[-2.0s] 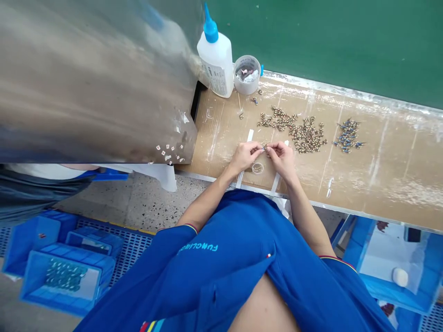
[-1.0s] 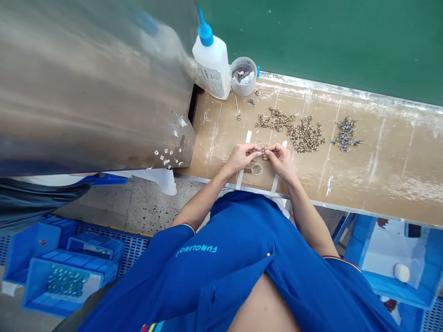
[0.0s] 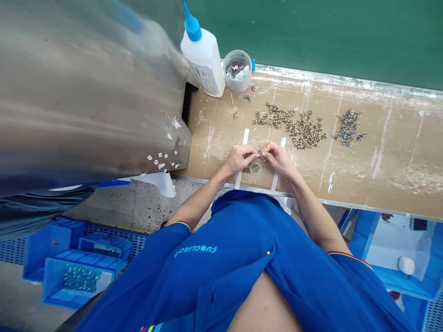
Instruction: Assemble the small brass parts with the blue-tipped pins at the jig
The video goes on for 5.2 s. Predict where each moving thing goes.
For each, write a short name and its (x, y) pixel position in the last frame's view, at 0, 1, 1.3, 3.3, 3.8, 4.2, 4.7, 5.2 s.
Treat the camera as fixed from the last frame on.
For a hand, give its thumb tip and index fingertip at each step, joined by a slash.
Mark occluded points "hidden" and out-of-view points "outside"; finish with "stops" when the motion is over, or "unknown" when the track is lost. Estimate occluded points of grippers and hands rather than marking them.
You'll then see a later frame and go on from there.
thin applicator stick: hidden hidden hidden hidden hidden hidden (322, 158) (258, 163)
right hand: (257, 153)/(263, 156) (257, 153)/(264, 156) (256, 154)/(263, 158) (354, 151)/(357, 150) (354, 153)/(356, 150) (353, 152)/(354, 150) (326, 156)/(322, 155) (259, 166)/(258, 164)

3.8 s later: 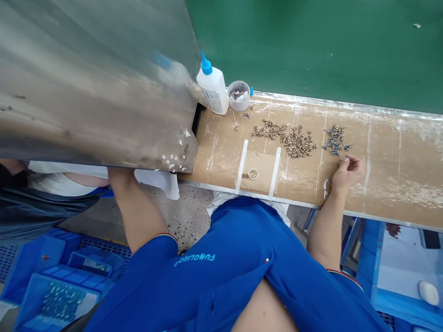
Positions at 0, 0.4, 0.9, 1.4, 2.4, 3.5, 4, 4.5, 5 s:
blue-tipped pin: hidden hidden (254, 149) (257, 157) (257, 153) (262, 158) stops
thin applicator stick: hidden hidden (315, 165) (256, 169) hidden (264, 155) (263, 156) (266, 161) hidden
right hand: (345, 161)/(346, 159) (344, 161)/(344, 158) (318, 162)/(315, 163) (257, 171)/(257, 170) (254, 171)/(250, 175) (267, 151)/(266, 157) (265, 154)/(264, 158) (267, 160)/(266, 164) (280, 162)/(276, 158)

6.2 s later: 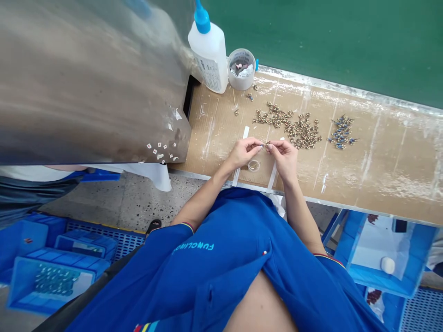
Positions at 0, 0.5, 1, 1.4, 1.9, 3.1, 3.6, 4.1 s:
small brass part: (267, 145) (266, 145) (264, 150) (263, 152) (266, 149) (265, 150) stops
blue-tipped pin: (264, 145) (264, 146) (262, 150) (261, 152) (264, 148) (263, 150) stops
left hand: (262, 148)/(263, 148) (264, 149)/(262, 152) (262, 152)/(259, 156) (261, 155)/(257, 159) (263, 150)/(261, 153) (263, 152)/(259, 156) stops
right hand: (266, 144)/(267, 145) (262, 146)/(265, 148) (263, 151)/(265, 154) (259, 154)/(266, 157) (264, 148)/(266, 150) (261, 152)/(266, 153) stops

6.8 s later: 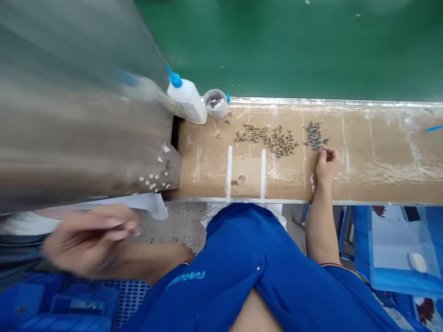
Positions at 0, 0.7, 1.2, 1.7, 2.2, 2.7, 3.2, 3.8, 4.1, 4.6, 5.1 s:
thin applicator stick: hidden (242, 175) (241, 177) hidden hidden hidden hidden (250, 161) (248, 162) (247, 162) (249, 165)
left hand: (149, 223)/(137, 213) (244, 161)/(239, 160) (241, 160)/(241, 161) (236, 160)/(239, 160) (235, 166)/(235, 165) (244, 166)/(244, 164) (244, 167)/(246, 167) stops
right hand: (323, 149)/(320, 150) (240, 175)/(240, 174) (242, 177)/(239, 179) (239, 181)/(236, 182) (240, 180)/(236, 182) (243, 178)/(239, 181) (245, 178)/(242, 183) (254, 158)/(251, 162) (251, 159)/(249, 163) (249, 160)/(247, 164) (252, 164)/(249, 168)

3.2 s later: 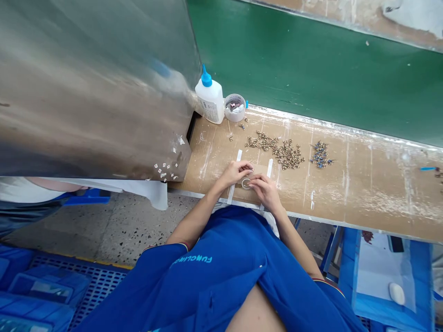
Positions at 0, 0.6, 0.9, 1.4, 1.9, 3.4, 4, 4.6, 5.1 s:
right hand: (251, 182)/(247, 187) (263, 165)/(259, 168) (260, 166)/(257, 169) (258, 166)/(255, 169) (261, 170)/(257, 174) (289, 170)/(289, 173) (257, 166)/(257, 168) (254, 167)/(254, 170) (252, 170)/(253, 173)

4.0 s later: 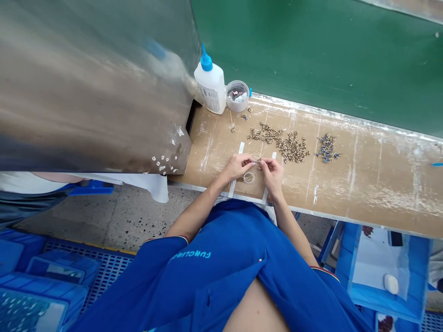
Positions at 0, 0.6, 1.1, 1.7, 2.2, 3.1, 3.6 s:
right hand: (259, 159)/(259, 161) (256, 161)/(256, 163) (254, 163)/(255, 167) (254, 163)/(256, 165) (253, 163)/(255, 166) stops

